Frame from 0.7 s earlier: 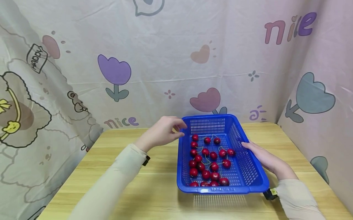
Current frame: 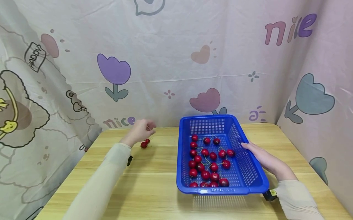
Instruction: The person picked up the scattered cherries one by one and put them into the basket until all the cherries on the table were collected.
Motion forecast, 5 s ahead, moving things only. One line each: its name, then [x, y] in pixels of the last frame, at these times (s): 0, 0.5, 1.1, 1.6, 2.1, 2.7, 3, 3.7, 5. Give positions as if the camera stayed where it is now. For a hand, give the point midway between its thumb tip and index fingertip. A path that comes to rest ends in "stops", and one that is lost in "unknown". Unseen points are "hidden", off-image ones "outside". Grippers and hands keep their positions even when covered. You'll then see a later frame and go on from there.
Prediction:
red cherry: [147, 141] [147, 141] [148, 140] [148, 140] [147, 139] [147, 135] [149, 132] [156, 128] [192, 128]
left hand: [151, 131] [145, 136] [145, 141] [144, 142] [143, 143] [145, 139] [146, 136] [154, 131] [192, 133]

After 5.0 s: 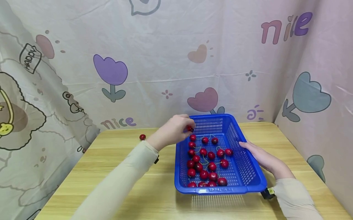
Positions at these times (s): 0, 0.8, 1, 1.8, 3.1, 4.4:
red cherry: [190, 128] [219, 153] [222, 158] [223, 174] stops
left hand: [190, 133] [220, 160] [224, 164] [214, 153] [158, 133] [140, 149]

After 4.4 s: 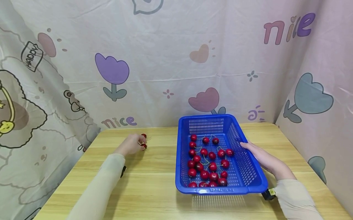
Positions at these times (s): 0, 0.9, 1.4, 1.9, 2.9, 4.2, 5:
red cherry: [143, 146] [143, 146] [143, 146] [143, 144] [151, 134] [180, 123] [207, 131]
left hand: [140, 149] [141, 150] [140, 150] [141, 148] [149, 137] [180, 126] [207, 135]

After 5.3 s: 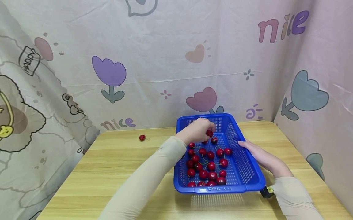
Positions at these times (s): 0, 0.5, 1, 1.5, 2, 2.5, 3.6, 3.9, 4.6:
red cherry: [209, 133] [213, 137] [213, 141] [203, 146] stops
left hand: [210, 137] [213, 141] [214, 145] [213, 141] [203, 132] [188, 125] [145, 131] [141, 135] [138, 139]

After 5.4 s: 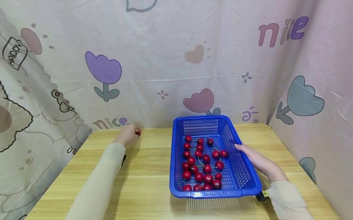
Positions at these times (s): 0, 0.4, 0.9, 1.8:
red cherry: [138, 133] [153, 122] [181, 117] [217, 136]
left hand: [135, 135] [152, 124] [180, 120] [215, 140]

